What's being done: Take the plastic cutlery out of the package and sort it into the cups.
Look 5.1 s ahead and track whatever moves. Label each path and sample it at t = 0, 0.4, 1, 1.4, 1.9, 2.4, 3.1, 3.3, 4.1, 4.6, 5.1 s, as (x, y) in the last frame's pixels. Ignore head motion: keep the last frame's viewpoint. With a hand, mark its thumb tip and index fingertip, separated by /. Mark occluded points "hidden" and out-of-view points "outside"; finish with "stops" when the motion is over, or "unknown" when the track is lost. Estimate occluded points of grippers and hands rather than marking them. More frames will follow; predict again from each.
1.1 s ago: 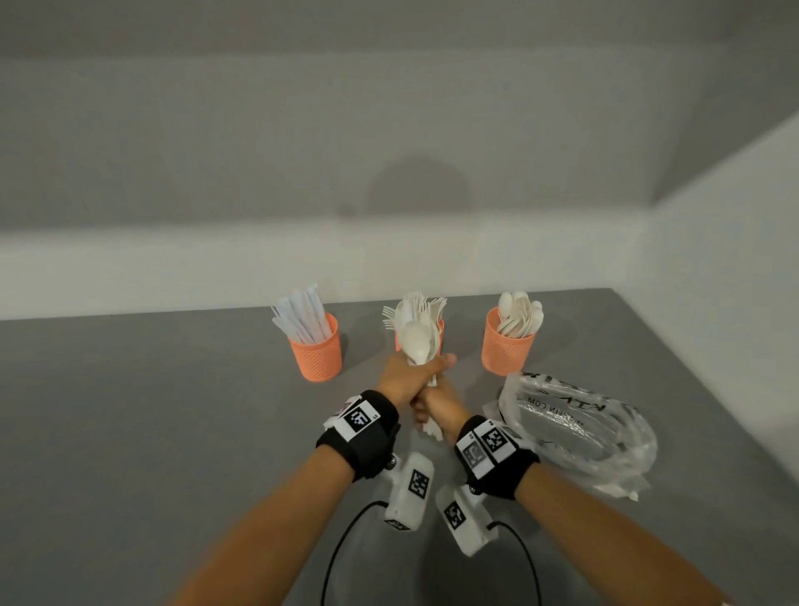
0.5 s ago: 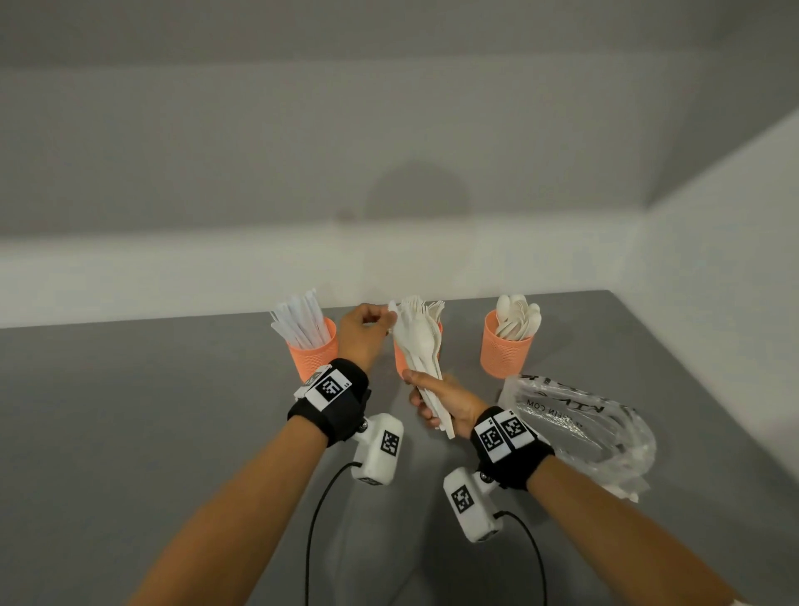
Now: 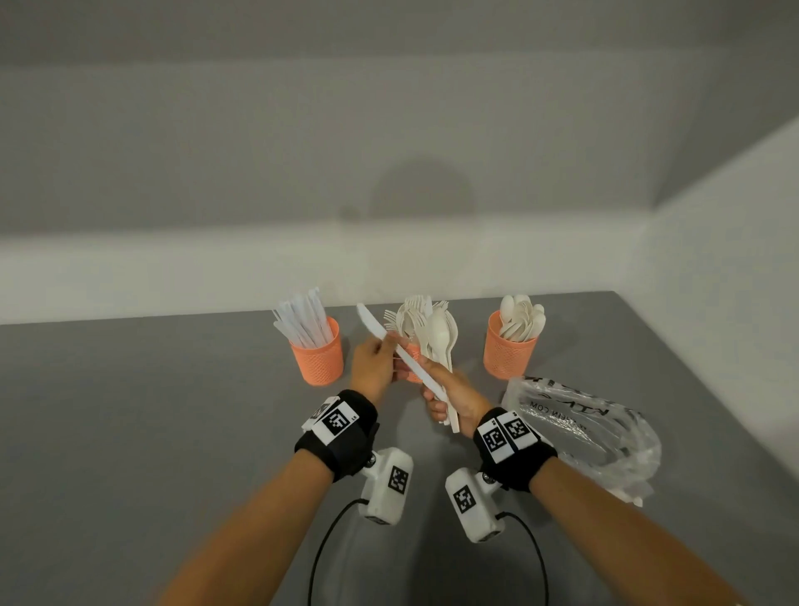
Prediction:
bunch of white plastic cutlery: (441, 360) (433, 371) (440, 369) (439, 372) (427, 357) (443, 353) (448, 339) (451, 338) (444, 343) (426, 358) (441, 347)
white plastic knives: (402, 355) (386, 309) (383, 290) (386, 293) (366, 285) (358, 303) (288, 278) (313, 297) hidden hidden hidden
left hand: (390, 330)/(406, 342) (409, 313)/(408, 319) (399, 289)/(396, 290) (398, 295)/(395, 299) (369, 294)/(375, 297) (350, 281)/(370, 288) (294, 252)/(304, 287) (330, 282)/(328, 294) (361, 272)/(352, 262) (390, 335)/(407, 349) (439, 332)/(422, 329)
right hand: (419, 356)/(414, 375) (416, 377)/(416, 393) (430, 352)/(418, 378) (425, 353)/(419, 369) (406, 354)/(404, 367) (427, 362)/(425, 366) (423, 334)/(427, 357) (425, 343)/(436, 358) (431, 331)/(429, 353) (407, 347)/(398, 370) (438, 368)/(445, 356)

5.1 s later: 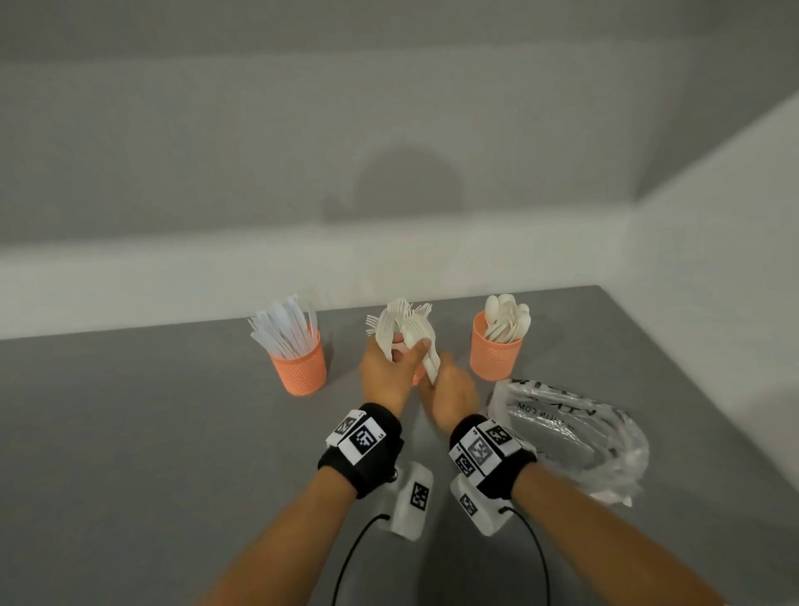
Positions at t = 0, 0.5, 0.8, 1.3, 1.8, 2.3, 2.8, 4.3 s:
bunch of white plastic cutlery: (426, 354) (436, 369) (435, 361) (432, 383) (423, 385) (435, 383) (460, 351) (509, 302)
bunch of white plastic forks: (387, 350) (392, 359) (393, 354) (382, 376) (379, 368) (385, 372) (442, 322) (402, 296)
left hand: (423, 338)/(406, 336) (405, 341)/(417, 347) (419, 345)/(412, 341) (417, 336)/(415, 356) (415, 342)/(412, 356) (409, 337)/(419, 352) (483, 318)/(458, 315) (409, 273)/(428, 278)
right hand: (423, 375)/(430, 361) (419, 380)/(417, 374) (406, 372)/(418, 367) (421, 359)/(410, 380) (420, 366)/(400, 382) (430, 355)/(411, 379) (445, 354)/(436, 339) (487, 295)/(498, 300)

